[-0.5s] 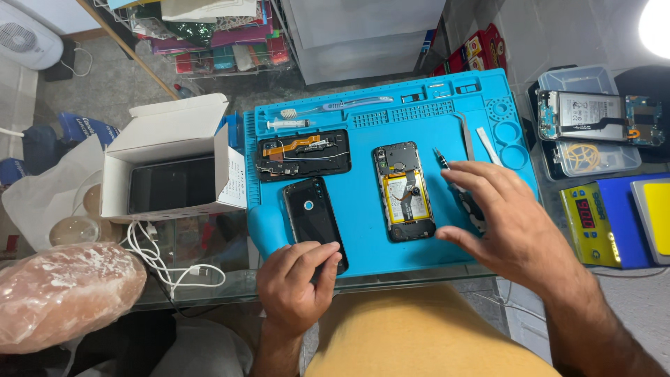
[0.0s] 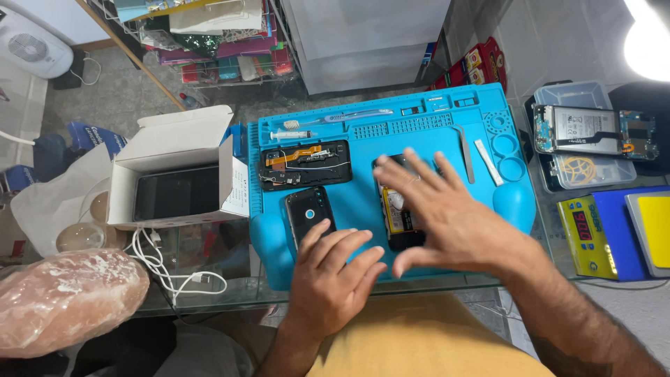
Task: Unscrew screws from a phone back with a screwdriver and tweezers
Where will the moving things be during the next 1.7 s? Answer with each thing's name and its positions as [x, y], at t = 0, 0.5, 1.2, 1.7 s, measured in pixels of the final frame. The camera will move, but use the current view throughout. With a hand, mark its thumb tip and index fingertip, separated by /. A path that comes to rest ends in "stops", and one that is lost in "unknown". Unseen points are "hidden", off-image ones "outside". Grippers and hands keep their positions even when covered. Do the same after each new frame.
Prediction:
curved metal tweezers: [466, 154] [466, 154] [467, 150] [447, 155]
left hand: [381, 262]/[377, 251] [328, 265]/[325, 258] [333, 265]/[330, 259] [336, 264]/[332, 257]
right hand: [393, 271]/[380, 169] [478, 167]/[481, 147] [473, 166]/[483, 152] [446, 163]/[451, 154]

